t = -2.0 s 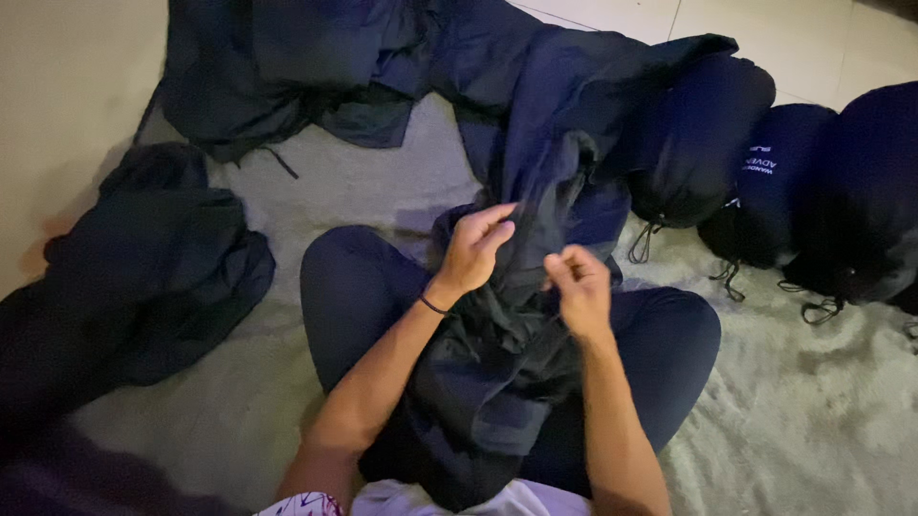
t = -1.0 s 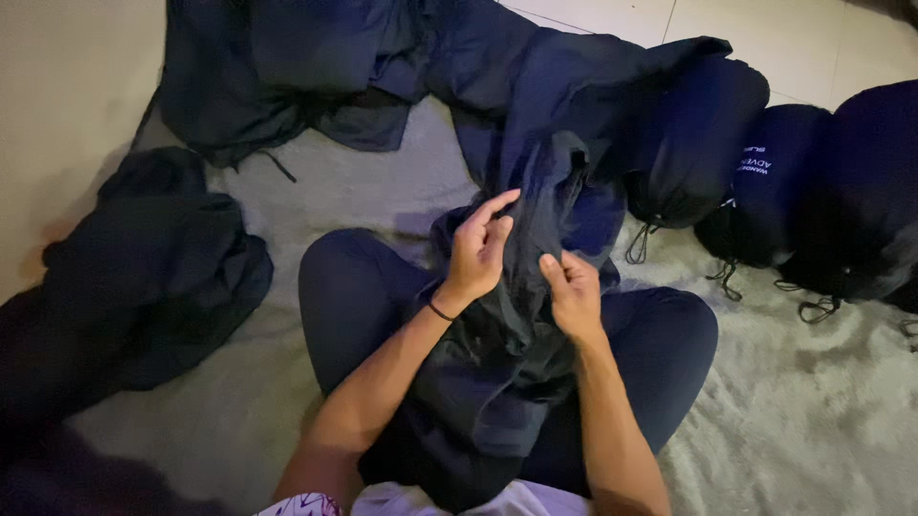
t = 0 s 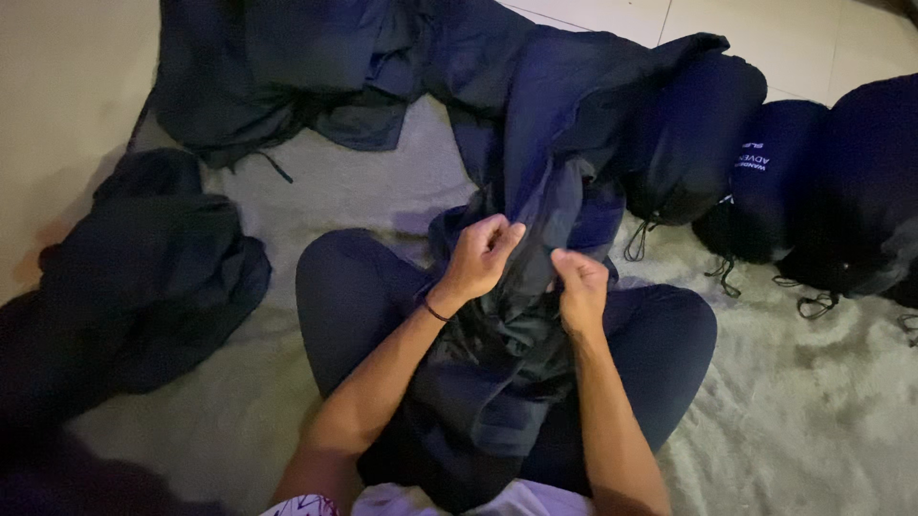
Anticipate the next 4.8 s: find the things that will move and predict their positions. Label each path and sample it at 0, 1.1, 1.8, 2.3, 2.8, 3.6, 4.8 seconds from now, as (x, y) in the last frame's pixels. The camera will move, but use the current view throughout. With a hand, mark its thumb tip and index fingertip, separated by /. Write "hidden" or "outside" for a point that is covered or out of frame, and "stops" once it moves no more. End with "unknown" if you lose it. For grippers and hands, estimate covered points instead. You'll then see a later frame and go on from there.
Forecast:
left hand: (522, 225)/(503, 250) (513, 216)/(493, 246) (517, 224)/(501, 251) (514, 230)/(501, 234) (516, 228)/(501, 235) (518, 317)/(471, 299) (505, 257)/(498, 260)
right hand: (554, 251)/(552, 278) (530, 257)/(525, 275) (552, 245)/(545, 270) (510, 266)/(514, 287) (505, 274)/(520, 299) (595, 226)/(580, 224) (542, 247)/(540, 220)

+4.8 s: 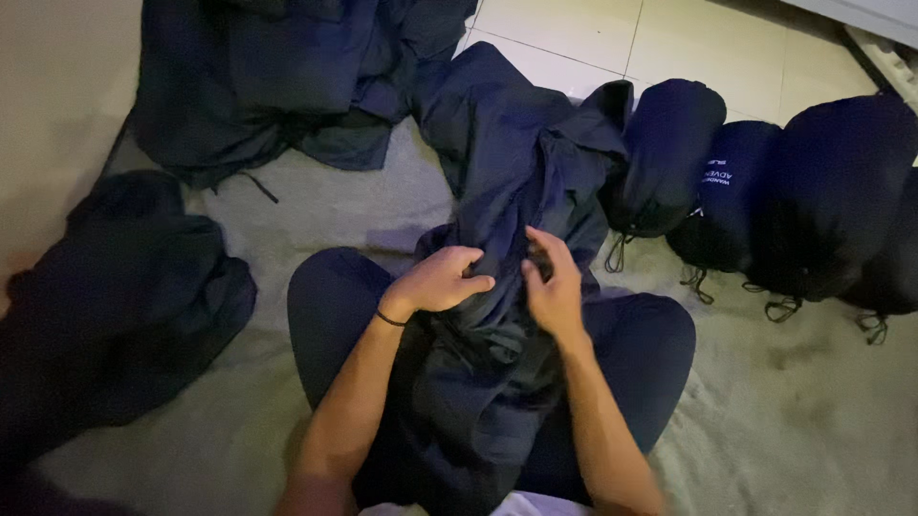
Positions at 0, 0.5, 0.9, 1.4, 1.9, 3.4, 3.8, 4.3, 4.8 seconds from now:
left hand: (493, 271)/(486, 275) (495, 270)/(480, 246) (491, 266)/(477, 254) (496, 261)/(490, 258) (483, 235)/(463, 256) (500, 248)/(485, 223) (477, 227)/(480, 234) (475, 244)/(488, 232) (475, 238)/(478, 232)
right hand: (528, 261)/(525, 235) (507, 276)/(499, 274) (497, 280)/(506, 279) (531, 257)/(545, 257) (498, 276)/(516, 304) (474, 295)/(505, 310) (480, 288)/(511, 310) (485, 284)/(493, 301) (506, 277)/(516, 274)

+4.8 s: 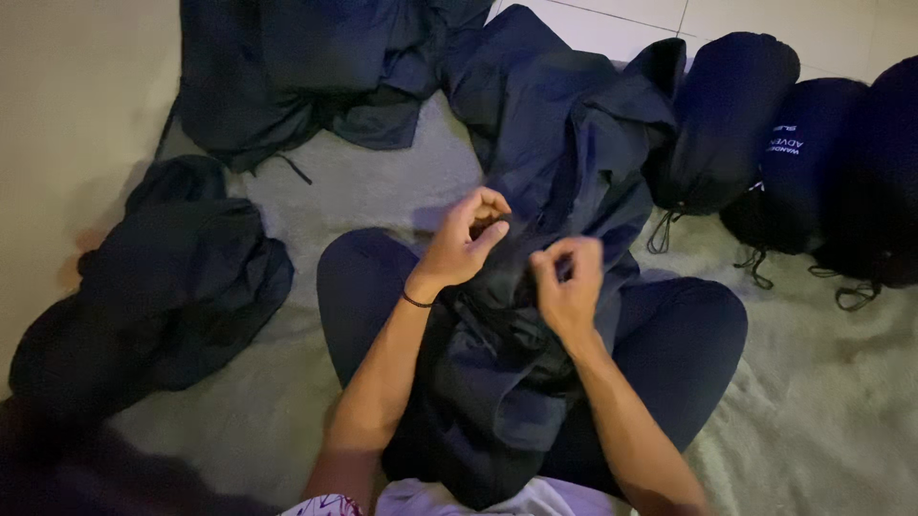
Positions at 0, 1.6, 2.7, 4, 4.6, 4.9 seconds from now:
left hand: (502, 218)/(505, 211) (503, 218)/(511, 221) (483, 196)/(480, 225) (500, 219)/(490, 245) (420, 192)/(410, 211) (412, 186)/(399, 208)
right hand: (535, 258)/(546, 256) outside/(438, 488) (502, 281)/(525, 308) (559, 212)/(564, 209) (848, 88)/(867, 76) (897, 54)/(915, 53)

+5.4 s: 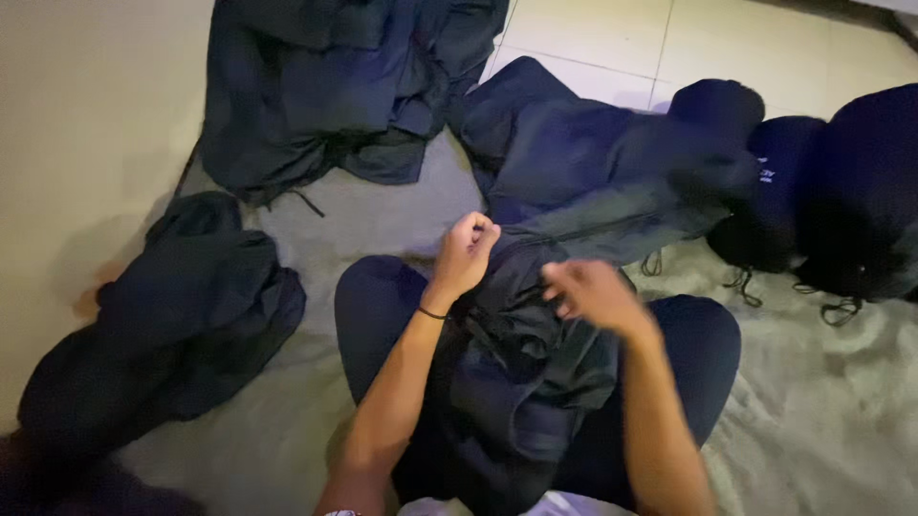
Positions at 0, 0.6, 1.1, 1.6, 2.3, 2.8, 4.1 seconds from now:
left hand: (495, 230)/(490, 234) (492, 237)/(476, 256) (485, 229)/(474, 250) (469, 228)/(464, 227) (489, 231)/(471, 236) (490, 249)/(487, 237) (512, 234)/(506, 248)
right hand: (556, 266)/(555, 281) (500, 297)/(520, 323) (492, 308)/(515, 326) (493, 303)/(513, 318) (524, 285)/(511, 272) (528, 290)/(508, 281) (536, 269)/(543, 290)

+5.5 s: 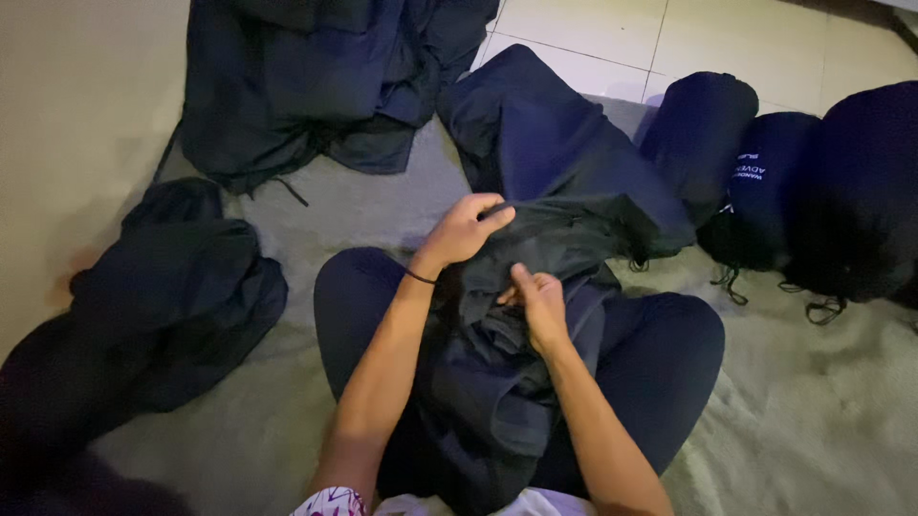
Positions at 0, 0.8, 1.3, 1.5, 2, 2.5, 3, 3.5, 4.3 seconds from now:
dark navy sleeping bag: (534, 261) (533, 267) (523, 268) (520, 267) (516, 266) (508, 271) stops
left hand: (512, 207)/(501, 227) (527, 250)/(514, 230) (507, 239)/(482, 251) (487, 238)/(452, 245) (451, 220)/(440, 229) (543, 242)/(542, 227) (501, 200)/(502, 216) (557, 249)/(532, 260) (519, 209)/(500, 232)
right hand: (515, 264)/(514, 292) (498, 288)/(505, 314) (568, 251)/(563, 262) (605, 247)/(623, 253) (637, 243)/(639, 248) (555, 257)/(578, 233) (575, 248)/(580, 240) (555, 262)/(569, 251) (540, 274)/(552, 268)

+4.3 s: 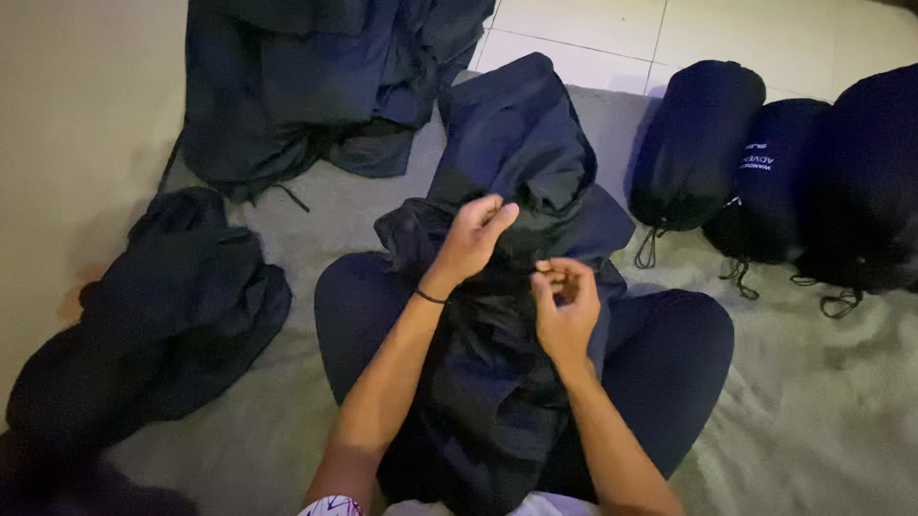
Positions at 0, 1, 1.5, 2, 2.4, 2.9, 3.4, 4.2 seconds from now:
dark navy sleeping bag: (505, 269) (511, 271) (510, 272) (510, 272) (507, 272) (506, 276) (543, 341) (535, 327)
left hand: (515, 209)/(496, 232) (525, 218)/(513, 244) (521, 233)/(507, 247) (518, 230)/(513, 246) (532, 248)/(528, 233) (531, 249)/(544, 237) (490, 445)/(553, 417) (272, 94)/(205, 50)
right hand: (537, 274)/(549, 267) (518, 286)/(522, 295) (537, 275)/(538, 280) (548, 265)/(546, 272) (543, 261)/(571, 234) (552, 277)/(544, 269) (692, 228)/(716, 213) outside

